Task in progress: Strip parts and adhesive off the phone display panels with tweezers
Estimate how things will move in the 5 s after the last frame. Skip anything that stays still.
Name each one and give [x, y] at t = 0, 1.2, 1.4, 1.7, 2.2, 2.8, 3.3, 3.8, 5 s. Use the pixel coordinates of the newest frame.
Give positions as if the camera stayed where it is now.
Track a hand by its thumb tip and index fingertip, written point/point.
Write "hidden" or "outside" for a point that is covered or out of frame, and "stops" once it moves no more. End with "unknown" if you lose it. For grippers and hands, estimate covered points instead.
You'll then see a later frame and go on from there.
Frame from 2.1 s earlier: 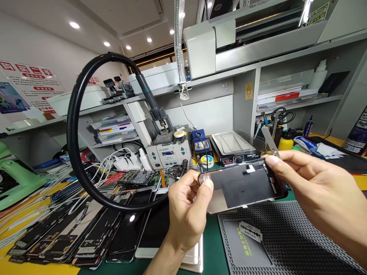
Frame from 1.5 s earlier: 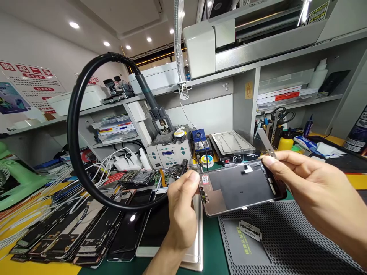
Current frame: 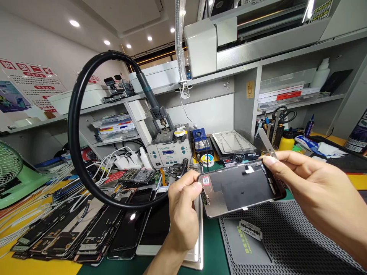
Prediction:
phone display panel: [241, 187] [240, 188] [240, 187] [240, 187] [238, 188] [236, 186] [236, 190] [237, 189] [208, 183]
metal tweezers: [271, 150] [270, 150] [270, 150] [270, 150] [269, 153] [267, 153] [267, 154] [267, 154] [260, 180]
left hand: [195, 182]/[194, 201] [195, 182]/[200, 200] [195, 182]/[197, 200] [195, 182]/[195, 199] [195, 181]/[194, 199] [205, 176]/[199, 198] [201, 178]/[195, 200] [198, 173]/[191, 198] [233, 202]/[216, 159]
right hand: [263, 160]/[263, 166] [262, 159]/[261, 166] [261, 159]/[259, 167] [260, 158]/[259, 168] [260, 158]/[260, 169] [261, 157]/[259, 167] [260, 159]/[259, 171] [260, 160]/[261, 173] [249, 174]/[255, 188]

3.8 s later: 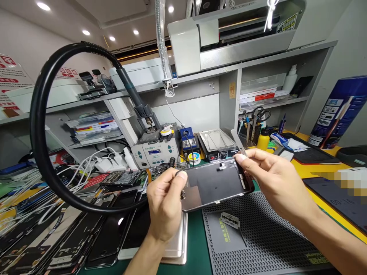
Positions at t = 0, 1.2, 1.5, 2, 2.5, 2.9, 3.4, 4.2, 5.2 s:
phone display panel: [216, 184] [188, 180] [191, 183] [176, 185] [176, 189] [176, 190] [177, 186] [175, 181] [171, 173]
metal tweezers: [242, 150] [235, 174] [237, 171] [232, 166] [230, 171] [228, 171] [227, 172] [226, 175] [221, 184]
left hand: [180, 171]/[172, 196] [209, 196]/[197, 156] [215, 210]/[196, 156] [202, 189]/[178, 153] [203, 189]/[178, 153] [201, 187]/[179, 152] [202, 188]/[176, 151] [199, 193]/[179, 151] [185, 199]/[186, 154]
right hand: [236, 156]/[237, 167] [225, 169]/[230, 182] [225, 166]/[230, 181] [225, 165]/[232, 183] [224, 172]/[227, 191] [225, 171]/[226, 190] [227, 171]/[223, 191] [228, 174]/[232, 191] [223, 182]/[229, 200]

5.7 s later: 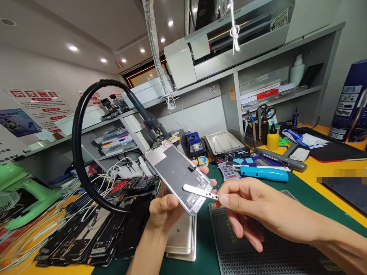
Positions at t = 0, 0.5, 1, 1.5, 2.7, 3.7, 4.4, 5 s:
phone display panel: [178, 176] [184, 170] [184, 167] [183, 165] [180, 166] [179, 166] [178, 167] [182, 166]
metal tweezers: [213, 196] [209, 201] [207, 199] [206, 200] [203, 194] [203, 193] [201, 199] [201, 201]
left hand: [177, 198]/[193, 163] [173, 186]/[197, 165] [171, 178]/[198, 164] [169, 173]/[195, 162] [170, 179]/[193, 162] [172, 179]/[190, 161] stops
right hand: [215, 193]/[225, 211] [212, 207]/[224, 220] [213, 200]/[224, 219] [217, 208]/[223, 223] [214, 202]/[217, 217] [209, 205]/[217, 225] [207, 210]/[213, 230] [207, 208]/[216, 230]

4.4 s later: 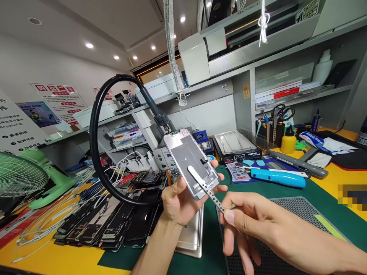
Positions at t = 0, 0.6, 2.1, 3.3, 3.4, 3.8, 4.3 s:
metal tweezers: [212, 196] [211, 198] [212, 192] [210, 189] [209, 190] [211, 185] [212, 183]
left hand: [185, 177]/[201, 157] [184, 176]/[207, 161] [181, 171]/[204, 158] [189, 177]/[206, 158] [189, 179]/[206, 160] [191, 187]/[204, 160] [192, 185]/[205, 160]
right hand: [219, 208]/[223, 229] [218, 207]/[227, 230] [218, 201]/[231, 222] [220, 207]/[227, 205] [221, 207]/[228, 206] [222, 204]/[227, 207] [224, 201]/[230, 208]

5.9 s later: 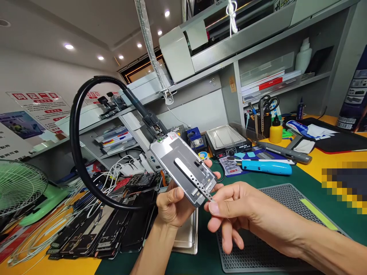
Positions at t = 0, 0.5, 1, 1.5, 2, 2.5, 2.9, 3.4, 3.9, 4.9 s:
phone display panel: [183, 168] [183, 166] [177, 168] [183, 178] [194, 183] [191, 174] [196, 164] [197, 167] [201, 169] [209, 170]
metal tweezers: [199, 186] [199, 187] [230, 148] [273, 158] [284, 165] [257, 151] [237, 163] [243, 170] [246, 174] [248, 183]
left hand: [184, 189]/[198, 160] [183, 187]/[199, 163] [188, 186]/[191, 157] [191, 206]/[201, 170] [198, 214]/[216, 178] [204, 181]/[215, 183] [211, 178]/[212, 179] [214, 183]/[216, 199] [217, 184]/[220, 196] [213, 186]/[216, 170]
right hand: [209, 210]/[214, 222] [206, 206]/[209, 215] [225, 167]/[225, 171] [237, 162]/[234, 154] [239, 169]/[235, 160] [225, 155]/[222, 150] [204, 166]/[205, 162] [213, 179]/[210, 169] [215, 181]/[212, 172] [215, 182]/[214, 178]

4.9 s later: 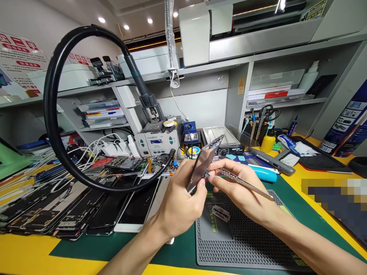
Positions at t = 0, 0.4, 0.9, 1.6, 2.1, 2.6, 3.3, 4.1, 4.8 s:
phone display panel: [204, 163] [197, 160] [192, 159] [189, 159] [189, 160] [194, 162] [193, 160] [192, 160] [189, 163]
left hand: [205, 180]/[211, 164] [206, 179]/[209, 186] [205, 176]/[208, 191] [209, 173]/[211, 172] [207, 172]/[213, 176] [207, 179]/[216, 175] [210, 177]/[216, 169] [211, 176]/[219, 173] [204, 169]/[208, 169]
right hand: [208, 175]/[207, 172] [208, 176]/[207, 173] [209, 177]/[207, 174] [214, 172]/[211, 169] [210, 171]/[207, 172] [207, 178]/[206, 174] [207, 173]/[207, 175] [205, 170]/[205, 175] [206, 178]/[198, 174]

